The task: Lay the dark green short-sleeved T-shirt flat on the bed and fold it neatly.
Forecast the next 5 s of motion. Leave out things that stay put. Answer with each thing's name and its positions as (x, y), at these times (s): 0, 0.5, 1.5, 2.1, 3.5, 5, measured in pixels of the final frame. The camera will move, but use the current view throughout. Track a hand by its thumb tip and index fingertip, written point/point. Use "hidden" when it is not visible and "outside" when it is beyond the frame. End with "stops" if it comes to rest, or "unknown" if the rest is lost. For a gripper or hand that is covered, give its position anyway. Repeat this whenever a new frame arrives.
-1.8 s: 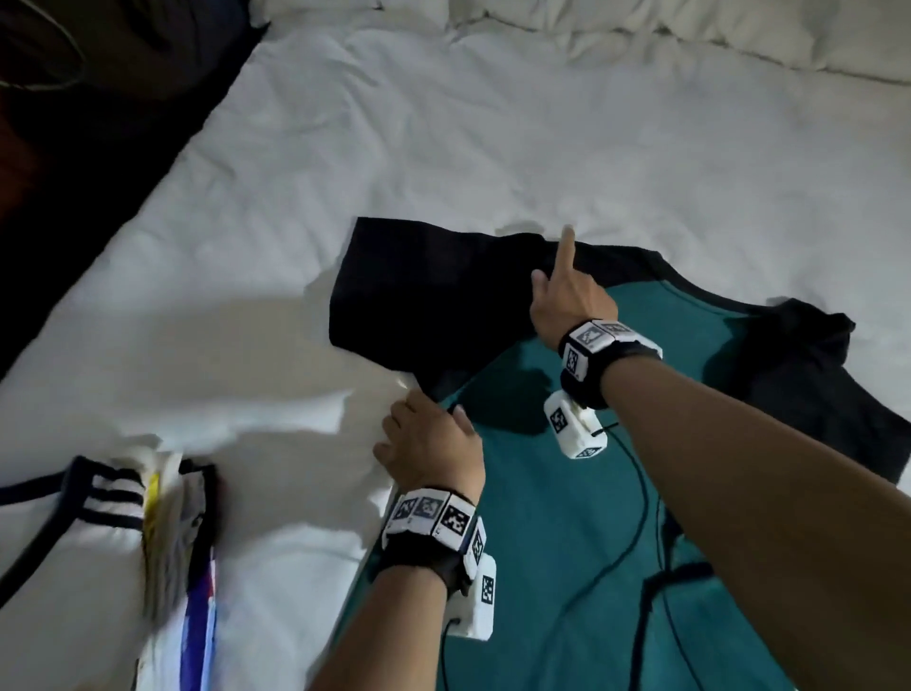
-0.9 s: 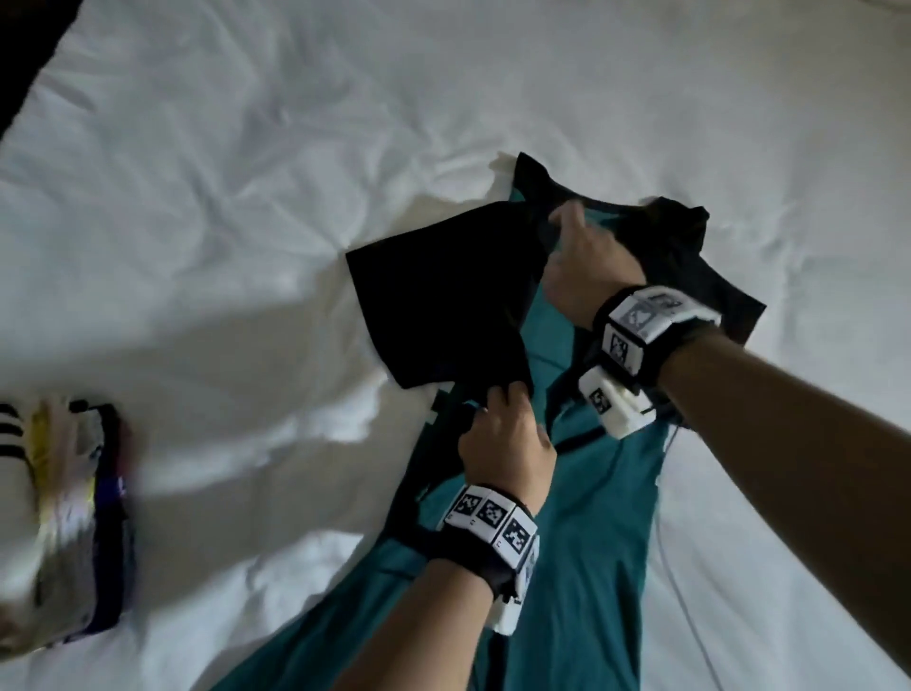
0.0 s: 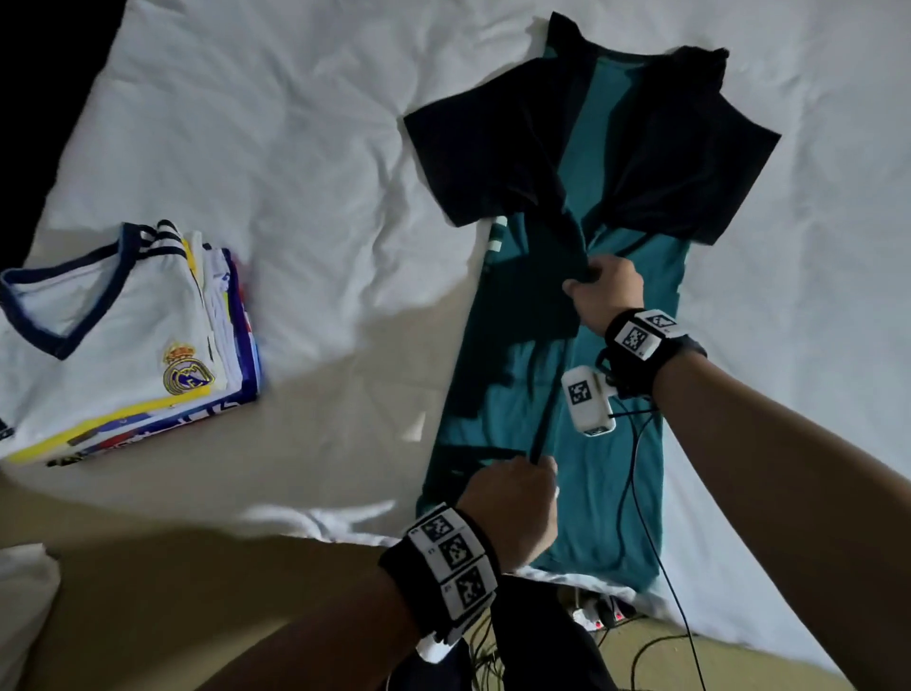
dark green T-shirt with black sleeves: (569, 306) (575, 302) (566, 290) (584, 287) (582, 280) (584, 272)
left hand: (540, 493)/(539, 477) (500, 429)/(493, 376) (529, 306)/(527, 266) (585, 255)/(583, 243) (563, 231)/(552, 210) (460, 142)/(455, 105)
right hand: (571, 282)/(573, 285) (584, 289)/(596, 286) (586, 287)/(580, 266) (741, 134)/(755, 111) (677, 240)/(674, 243) (483, 235)/(491, 200)

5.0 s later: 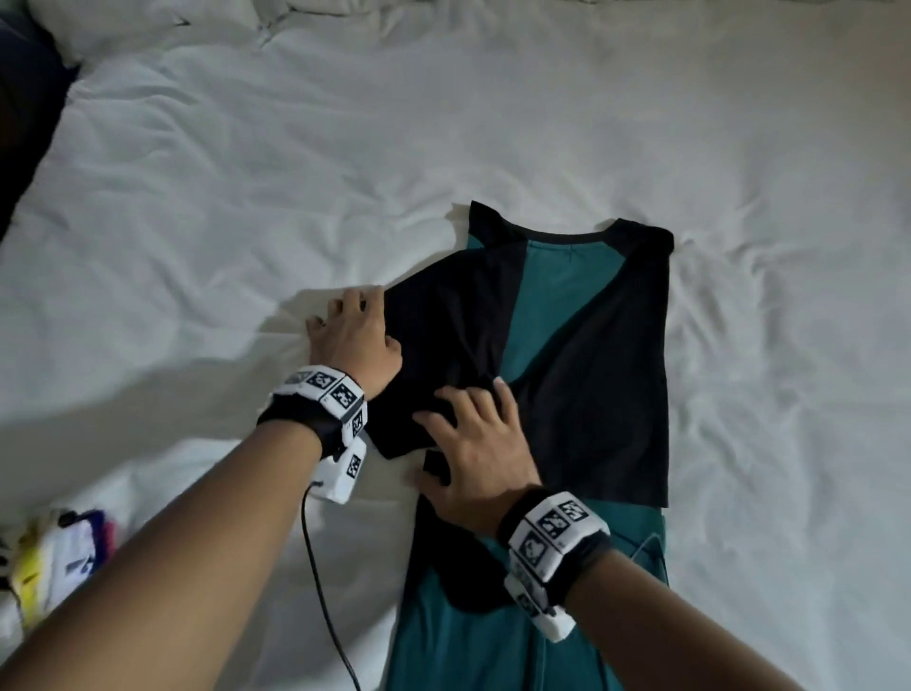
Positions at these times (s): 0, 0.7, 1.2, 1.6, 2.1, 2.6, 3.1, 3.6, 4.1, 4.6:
dark green T-shirt with black sleeves: (548, 470) (543, 492) (537, 483) (533, 479) (534, 471) (536, 476) (536, 476) (536, 476) (536, 475) (540, 455)
left hand: (384, 343)/(376, 302) (445, 326)/(426, 352) (459, 410)/(446, 438) (454, 422)/(442, 444) (500, 270)/(469, 287) (484, 397)/(450, 360) (470, 421)/(450, 371) outside outside outside
right hand: (413, 477)/(422, 421) (603, 418)/(579, 404) (592, 468)/(603, 447) (527, 440)/(562, 393) (527, 442)/(558, 396) (526, 442)/(556, 397) (531, 448)/(561, 398) outside outside outside

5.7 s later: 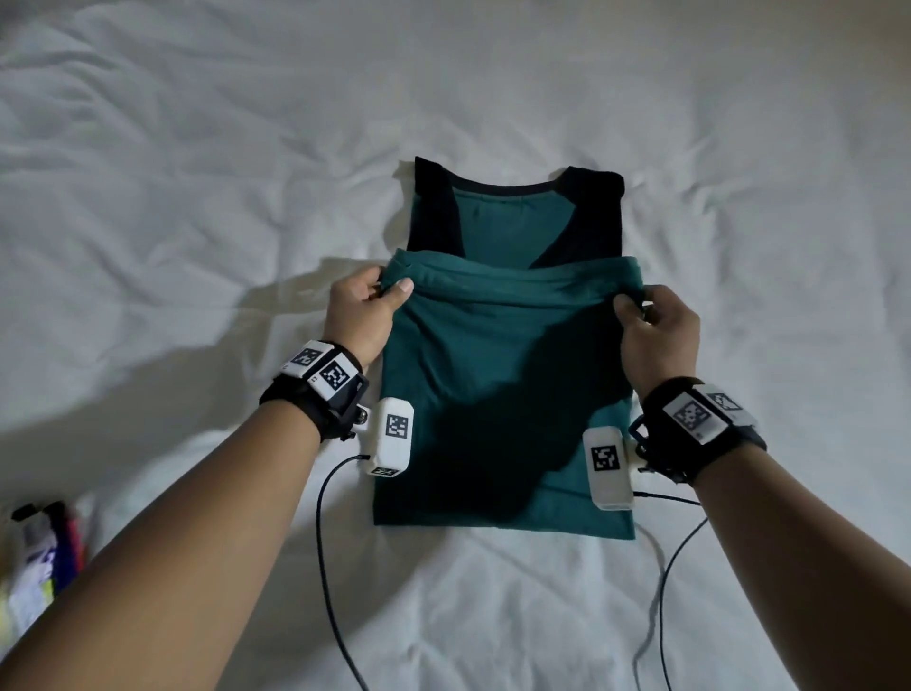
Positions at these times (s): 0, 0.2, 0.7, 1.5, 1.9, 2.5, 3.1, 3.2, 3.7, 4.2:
left hand: (408, 286)/(410, 279) (408, 283)/(400, 282) (487, 374)/(482, 322) (413, 379)/(396, 391) (399, 380)/(369, 372) (419, 427)/(381, 375) (413, 517)/(393, 451) (416, 556)/(419, 505) (350, 540)/(368, 521) (415, 551)/(418, 473)
right hand: (622, 296)/(619, 301) (619, 297)/(637, 293) (503, 381)/(511, 331) (600, 386)/(616, 412) (594, 392)/(635, 375) (564, 439)/(597, 390) (552, 521)/(585, 454) (549, 543)/(572, 466) (613, 524)/(601, 484) (570, 549)/(580, 473)

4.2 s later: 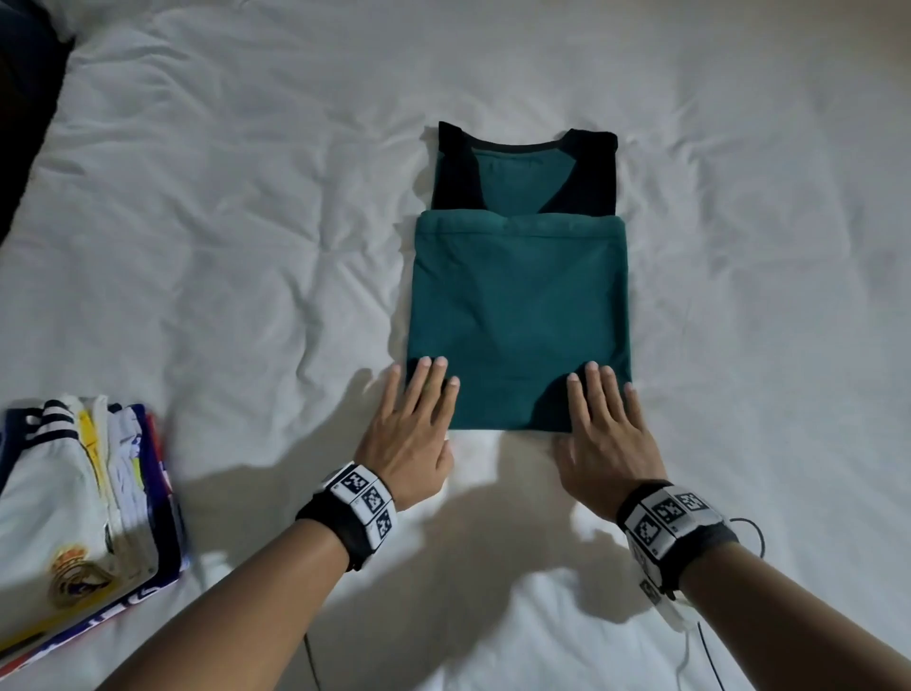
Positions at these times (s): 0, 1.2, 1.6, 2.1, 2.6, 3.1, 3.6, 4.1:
dark green T-shirt with black sleeves: (520, 282) (517, 345) (512, 333) (505, 311) stops
left hand: (442, 444)/(443, 381) (449, 300)/(446, 309) (430, 261)/(422, 275) (436, 246)/(414, 231) (477, 292)/(467, 252) (420, 350)/(412, 363) (443, 336)/(433, 296) (448, 318)/(420, 289)
right hand: (576, 443)/(584, 381) (605, 318)/(604, 312) (598, 257)/(603, 269) (574, 238)/(607, 215) (523, 291)/(533, 252) (537, 310)/(570, 277) (514, 324)/(528, 281) (572, 326)/(588, 288)

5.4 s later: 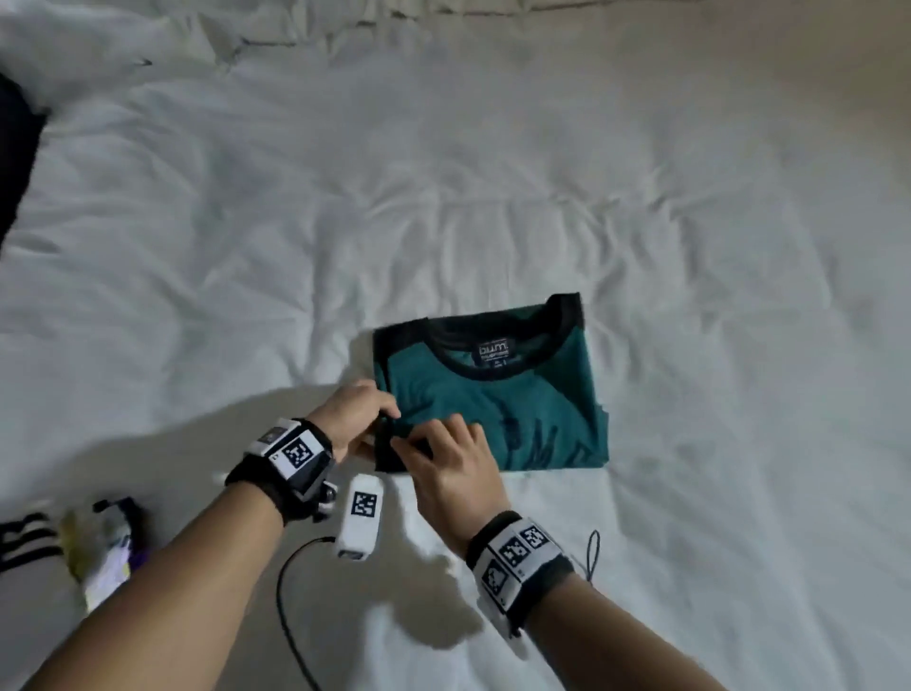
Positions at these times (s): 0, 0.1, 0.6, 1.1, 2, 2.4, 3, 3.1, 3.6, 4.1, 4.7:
dark green T-shirt with black sleeves: (491, 392) (469, 411) (467, 410) (462, 411) (466, 411) (465, 408) (466, 412) (466, 412) (454, 436) outside outside
left hand: (401, 415)/(400, 414) (379, 444)/(375, 444) (384, 471)/(372, 478) (377, 455)/(376, 476) (368, 372)/(355, 388) (354, 364)/(344, 371) (379, 409)/(339, 387) (379, 413)/(343, 394) (343, 455)/(359, 427) outside outside
right hand: (418, 455)/(399, 440) (392, 493)/(373, 477) (564, 439)/(584, 423) (556, 426)/(558, 423) (527, 348)/(547, 357) (544, 331)/(551, 344) (526, 404)/(550, 360) (532, 404)/(562, 359) (540, 419)/(535, 377) (147, 587)/(148, 486) outside

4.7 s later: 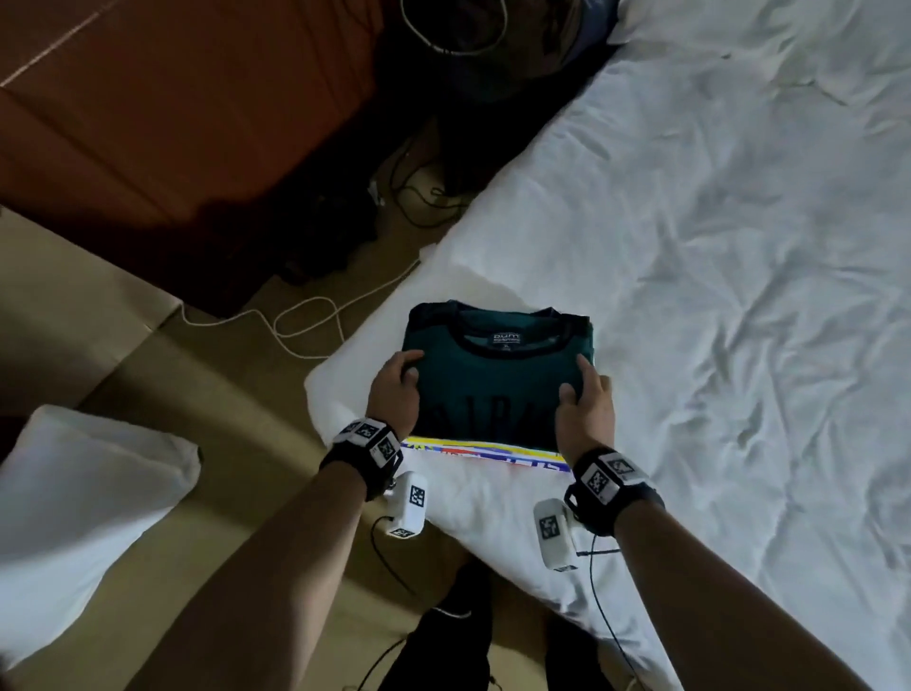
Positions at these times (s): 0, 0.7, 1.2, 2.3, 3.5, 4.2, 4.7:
dark green T-shirt with black sleeves: (497, 379) (497, 378) (497, 378) (501, 382) outside hidden hidden
stack of folded jerseys: (484, 453) (484, 453) hidden (487, 447) outside outside outside
left hand: (409, 370)/(422, 354) (485, 399)/(473, 356) (440, 407)/(431, 368) (447, 396)/(431, 354) outside unknown
right hand: (571, 387)/(580, 355) (496, 400)/(522, 359) (504, 420)/(526, 375) (542, 401)/(573, 371) outside unknown

